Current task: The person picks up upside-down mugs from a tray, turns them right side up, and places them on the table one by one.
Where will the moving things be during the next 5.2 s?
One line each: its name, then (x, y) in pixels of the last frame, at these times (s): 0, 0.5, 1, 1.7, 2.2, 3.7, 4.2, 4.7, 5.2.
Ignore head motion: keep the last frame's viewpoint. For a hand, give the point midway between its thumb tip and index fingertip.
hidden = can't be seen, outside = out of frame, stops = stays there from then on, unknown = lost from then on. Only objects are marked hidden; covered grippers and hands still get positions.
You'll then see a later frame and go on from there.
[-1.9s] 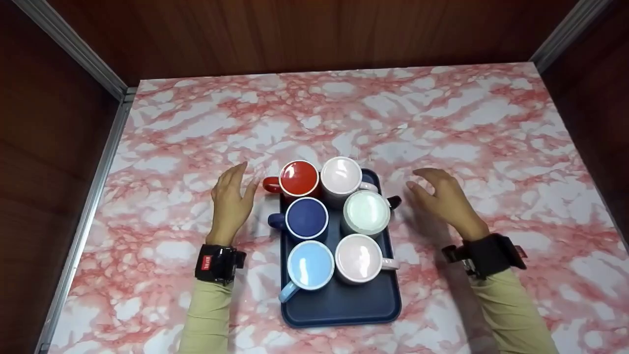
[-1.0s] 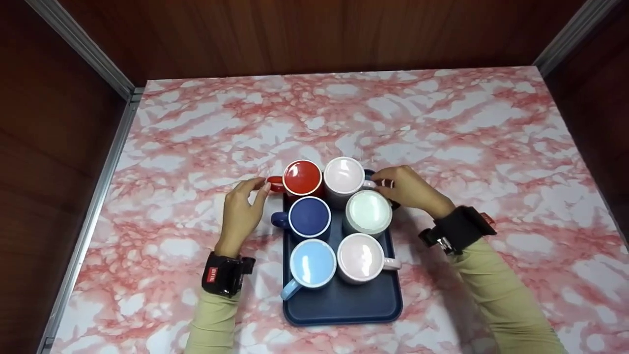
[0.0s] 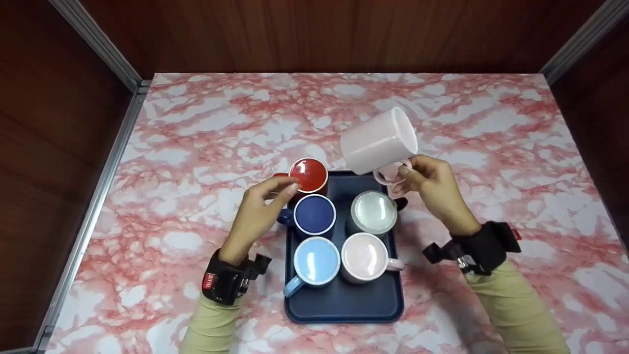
pale pink mug: (378, 143) (359, 150) (342, 137) (254, 116) (268, 140) (272, 147) stops
left hand: (304, 181) (350, 184) (328, 170) (261, 141) (273, 156) (281, 169) (293, 181) (296, 189) (297, 179)
right hand: (402, 170) (377, 184) (353, 181) (414, 160) (433, 175) (427, 180) (426, 182) (422, 183) (418, 189)

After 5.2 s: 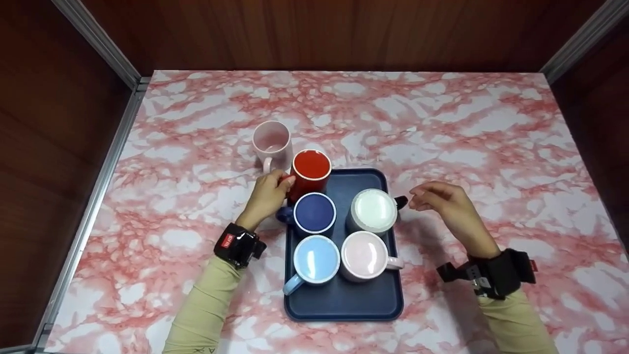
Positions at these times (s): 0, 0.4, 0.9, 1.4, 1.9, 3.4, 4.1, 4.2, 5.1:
red mug: (311, 172) (305, 161) (332, 157) (358, 161) (368, 160) (318, 123) (312, 136) (310, 136) (307, 141)
left hand: (297, 177) (292, 166) (309, 166) (334, 174) (349, 181) (279, 193) (273, 195) stops
right hand: (418, 188) (405, 194) (376, 198) (351, 201) (365, 197) (329, 139) (323, 142) (322, 141) (320, 156)

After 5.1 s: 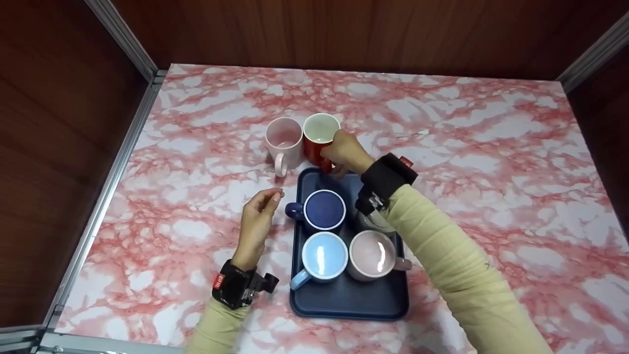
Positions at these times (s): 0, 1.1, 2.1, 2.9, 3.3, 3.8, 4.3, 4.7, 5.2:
white ribbed mug with black handle: (374, 219) (374, 219) (374, 219) (384, 192) (393, 172) (387, 167) (383, 159) (387, 148) (366, 131)
left hand: (285, 190) (318, 193) (340, 212) (344, 215) (363, 216) (374, 203) (376, 191) (383, 178) (374, 157)
right hand: (332, 154) (411, 185) (412, 211) (417, 209) (413, 202) (402, 201) (398, 195) (411, 186) (463, 185)

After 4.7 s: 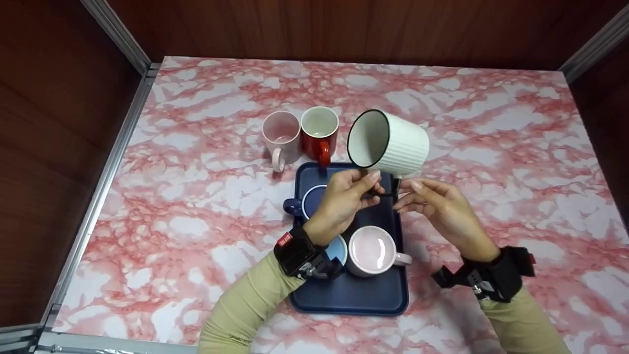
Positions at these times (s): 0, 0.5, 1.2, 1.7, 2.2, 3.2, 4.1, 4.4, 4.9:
white ribbed mug with black handle: (387, 144) (365, 125) (365, 127) (360, 131) stops
left hand: (383, 173) (373, 151) (373, 142) (371, 145) (367, 146) (375, 145) (345, 156) (321, 170) (300, 200)
right hand: (411, 181) (464, 180) (467, 188) (463, 188) (464, 189) (445, 195) (435, 195) (444, 199) (446, 204)

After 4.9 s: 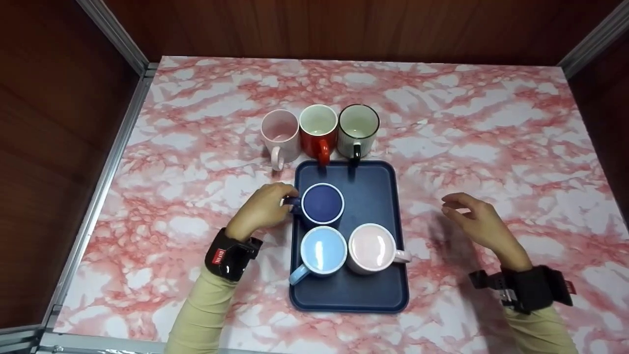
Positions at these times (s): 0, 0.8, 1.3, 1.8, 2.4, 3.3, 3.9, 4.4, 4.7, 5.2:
dark blue mug: (322, 205) (324, 205) (327, 205) (331, 202) (332, 188) (372, 174) (383, 167) (387, 165) (387, 163) (415, 135)
left hand: (300, 198) (307, 204) (309, 209) (313, 205) (314, 192) (337, 189) (350, 186) (360, 187) (360, 187) (314, 178)
right hand: (446, 201) (431, 208) (421, 209) (412, 210) (405, 214) (361, 226) (373, 210) (383, 205) (389, 199) (416, 173)

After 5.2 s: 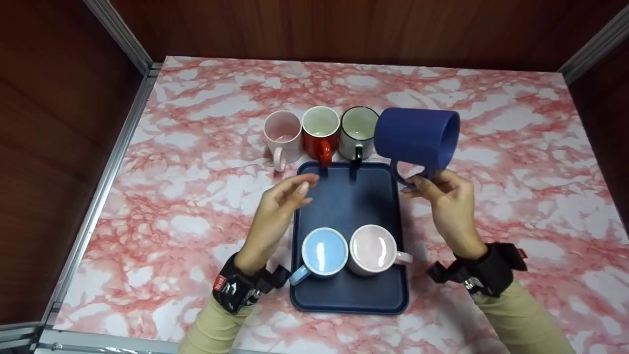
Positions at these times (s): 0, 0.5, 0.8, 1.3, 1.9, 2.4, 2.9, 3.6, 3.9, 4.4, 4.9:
dark blue mug: (417, 138) (426, 130) (421, 131) (406, 135) (400, 138) stops
left hand: (317, 178) (293, 183) (288, 186) (287, 191) (288, 192) (294, 193) (304, 195) (330, 202) (342, 205) (355, 214) (359, 217)
right hand: (418, 175) (424, 162) (418, 158) (410, 158) (400, 158) (402, 159) (405, 175) (406, 260) (406, 266) (403, 258) (406, 256)

